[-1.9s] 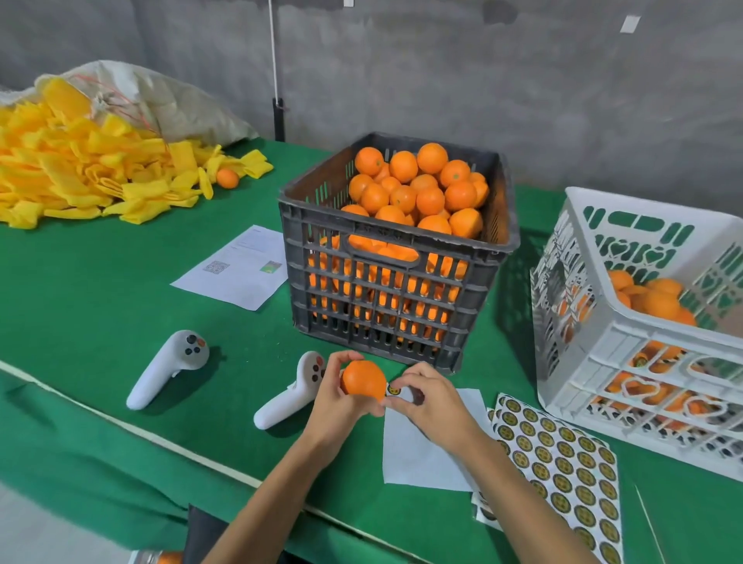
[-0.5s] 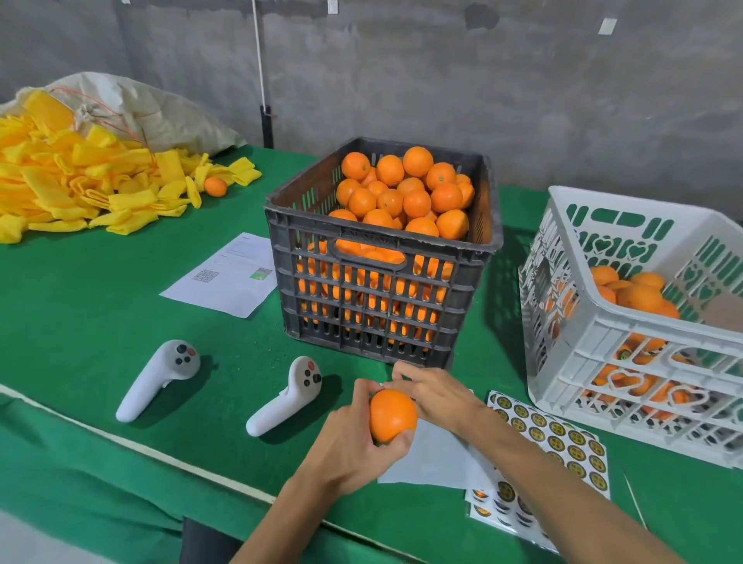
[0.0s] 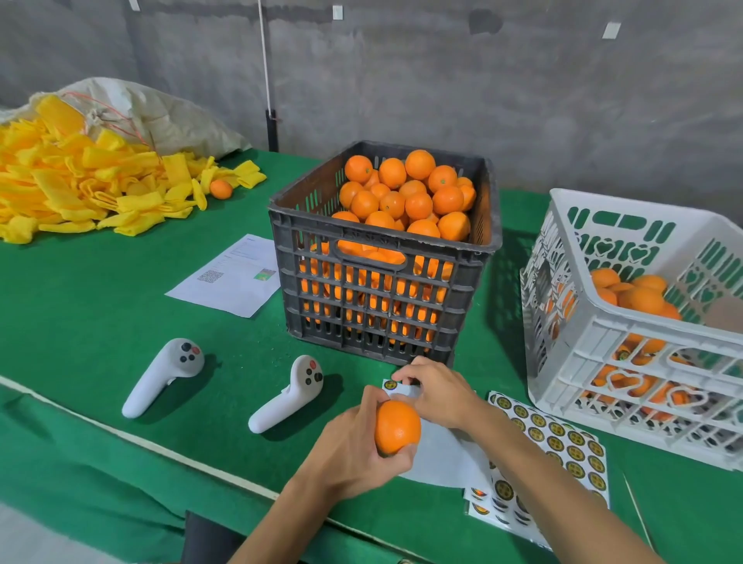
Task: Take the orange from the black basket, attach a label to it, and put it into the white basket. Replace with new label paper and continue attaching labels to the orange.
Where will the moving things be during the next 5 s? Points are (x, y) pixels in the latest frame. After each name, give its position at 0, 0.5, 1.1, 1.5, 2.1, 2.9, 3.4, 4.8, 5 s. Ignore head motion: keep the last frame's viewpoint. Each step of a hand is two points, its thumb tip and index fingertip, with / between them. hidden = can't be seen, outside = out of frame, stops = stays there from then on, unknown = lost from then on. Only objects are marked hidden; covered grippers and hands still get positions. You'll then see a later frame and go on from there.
orange: (396, 426) (393, 422) (398, 432) (400, 433) (390, 397) (671, 266) (662, 288) hidden hidden
white label backing sheet: (441, 451) (432, 455) (440, 455) (440, 457) (432, 445) (432, 445) (428, 446) outside outside
left hand: (416, 447)/(390, 407) (414, 442)/(385, 404) (416, 454)/(393, 408) (416, 458)/(395, 409) (410, 408)/(387, 379) (532, 348)/(521, 353) (451, 412)/(438, 377) (702, 480)/(723, 470) (674, 474)/(694, 468)
right hand: (389, 396)/(391, 377) (399, 389)/(395, 377) (393, 393)/(393, 383) (395, 379)/(395, 382) (408, 374)/(401, 371) (645, 282)/(703, 243) (662, 292)/(662, 280) outside outside

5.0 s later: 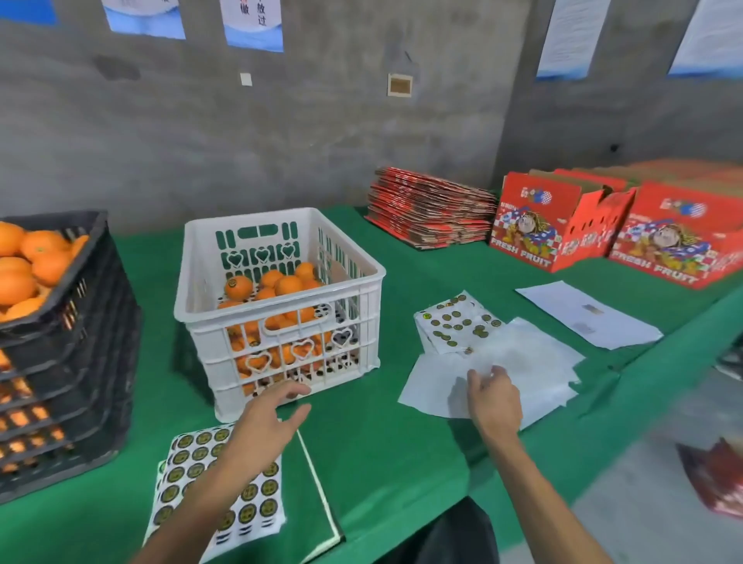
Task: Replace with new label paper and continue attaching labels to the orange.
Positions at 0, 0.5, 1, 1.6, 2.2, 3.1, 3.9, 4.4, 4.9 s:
white label backing sheet: (447, 385) (423, 387) stops
sheet of round gold labels: (221, 486) (221, 486) (207, 488) (198, 490) (177, 474) (106, 402) (69, 332) (30, 333) (37, 446)
orange: hidden hidden hidden hidden hidden hidden hidden (22, 263) outside
left hand: (309, 407)/(314, 395) (226, 428)/(228, 417) (121, 458)/(124, 434) (119, 449)/(125, 426) (6, 316)/(17, 302) (9, 302)/(2, 287) (28, 321)/(44, 270) (50, 285)/(18, 246) (33, 265)/(6, 228)
right hand: (476, 373)/(488, 381) (267, 423)/(270, 394) (154, 506)/(184, 439) (169, 473)/(174, 458) (162, 452)/(168, 449) (154, 374)/(138, 368) (125, 318)/(127, 316) (111, 305)/(114, 311) (141, 346)/(150, 350)

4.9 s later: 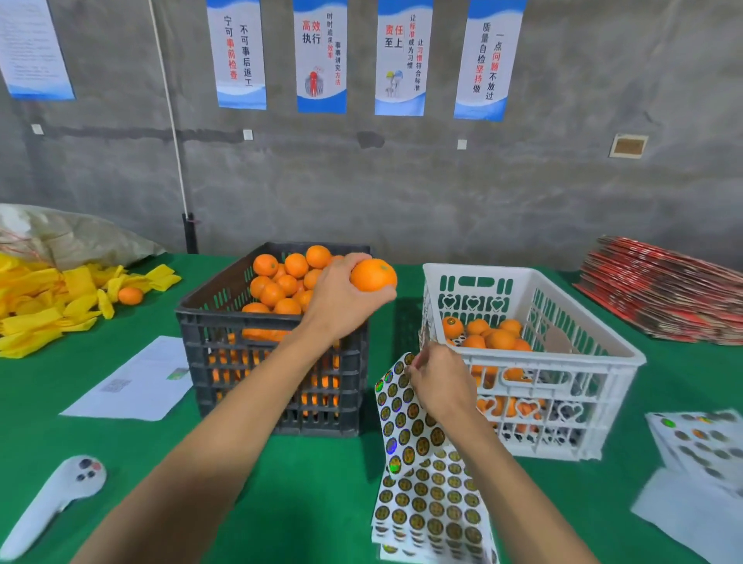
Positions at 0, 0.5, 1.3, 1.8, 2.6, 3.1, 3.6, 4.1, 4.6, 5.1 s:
sheet of round gold labels: (409, 416) (432, 531) (468, 493) (468, 493) (468, 493) (468, 493) (468, 493) (468, 493) (448, 526) (438, 519)
orange: (373, 277) (398, 399) (401, 387) (442, 312) hidden hidden hidden hidden hidden hidden
orange: hidden hidden hidden hidden hidden hidden (307, 289) (386, 321) (403, 450) (395, 447)
left hand: (395, 290)/(375, 261) (417, 402)/(401, 383) (401, 375)/(405, 387) (439, 288)/(446, 306) (321, 285)/(316, 287) (304, 318)/(293, 296) (319, 295)/(304, 285) (386, 320)/(386, 315) (403, 446)/(398, 446) (394, 446)/(390, 446)
right hand: (415, 361)/(420, 366) (425, 461)/(431, 466) (414, 380)/(417, 376) (455, 300)/(457, 295) (385, 331)/(378, 320) (378, 297)/(367, 293) (377, 301)/(368, 293) (405, 426)/(401, 426) (419, 468)/(431, 460) (426, 459)/(419, 463)

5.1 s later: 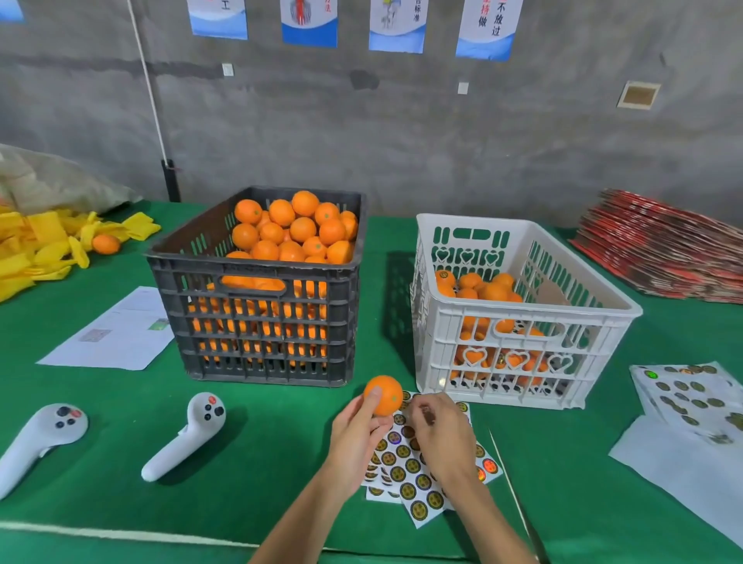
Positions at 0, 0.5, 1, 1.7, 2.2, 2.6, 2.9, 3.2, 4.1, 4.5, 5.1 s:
orange: (383, 395) (386, 363) (428, 271) hidden hidden hidden hidden hidden hidden hidden hidden
orange: hidden hidden hidden hidden hidden (240, 260) (301, 212) (362, 256) (379, 403) (373, 405) (373, 403)
left hand: (382, 394)/(377, 394) (387, 364)/(388, 360) (420, 268)/(419, 253) (298, 218)/(296, 206) (235, 279)/(217, 282) (243, 280)/(230, 266) (318, 231)/(301, 196) (385, 280)/(369, 236) (400, 415)/(381, 388) (391, 410)/(373, 388) (390, 410)/(370, 386)
right hand: (414, 406)/(407, 410) (398, 357)/(401, 350) (431, 275)/(443, 254) (399, 242)/(393, 234) (295, 232)/(290, 223) (294, 220)/(291, 215) (324, 217)/(320, 210) (390, 253)/(385, 254) (405, 434)/(414, 428) (394, 430)/(409, 425) (400, 423)/(404, 418)

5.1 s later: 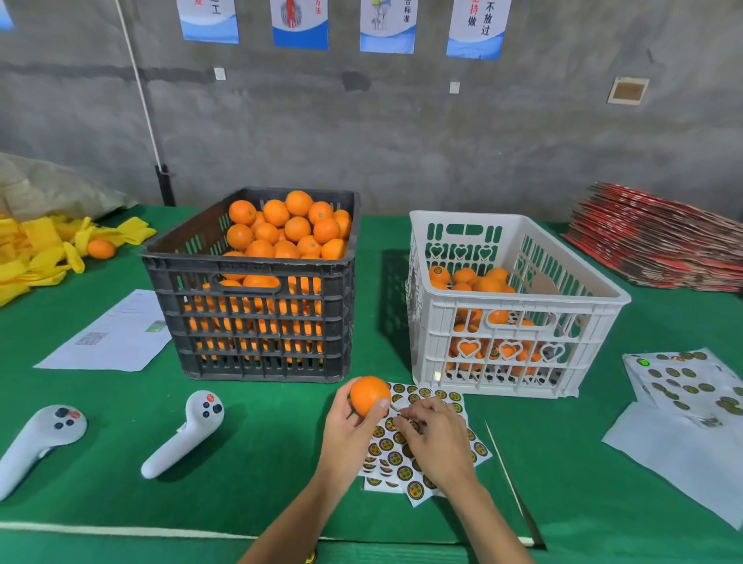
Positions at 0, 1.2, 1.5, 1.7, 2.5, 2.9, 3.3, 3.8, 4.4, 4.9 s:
sheet of round gold labels: (418, 448) (409, 401) stops
orange: (369, 395) (404, 281) (462, 253) hidden hidden hidden hidden hidden hidden hidden
orange: hidden hidden hidden hidden hidden hidden hidden hidden (242, 267) (271, 211)
orange: hidden hidden hidden hidden hidden hidden hidden hidden (282, 206) (277, 178)
left hand: (386, 402)/(367, 380) (404, 266)/(414, 287) (405, 237)/(394, 230) (367, 225)/(368, 219) (248, 218)/(253, 185) (257, 221)/(257, 198) (265, 225)/(272, 197) (271, 227)/(279, 198) (265, 266)/(246, 268) (287, 187)/(272, 214)
right hand: (396, 415)/(401, 411) (397, 305)/(417, 263) (458, 261)/(474, 235) (442, 256)/(447, 236) (298, 205)/(304, 182) (297, 210)/(302, 181) (292, 223)/(292, 186) (294, 219)/(299, 195) (295, 248)/(298, 246) (304, 179)/(300, 204)

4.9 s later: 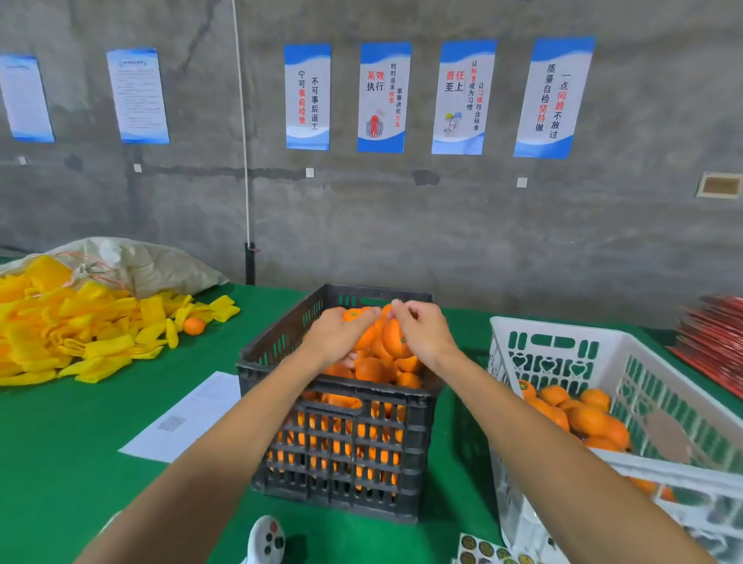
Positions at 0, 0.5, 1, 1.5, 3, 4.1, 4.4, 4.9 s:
sheet of round gold labels: (488, 554) (488, 554) (488, 554) (488, 554) outside outside outside outside
orange: (361, 329) (417, 420) (385, 545) (429, 530) outside stops
orange: (396, 337) (518, 547) outside outside stops
left hand: (381, 309)/(361, 330) (452, 418)/(422, 407) (409, 527)/(391, 534) (438, 498)/(440, 510) (448, 546)/(445, 551) (451, 549)/(448, 554) stops
right hand: (396, 301)/(390, 324) (466, 394)/(451, 412) (416, 543)/outside (473, 534)/(464, 534) outside outside outside outside

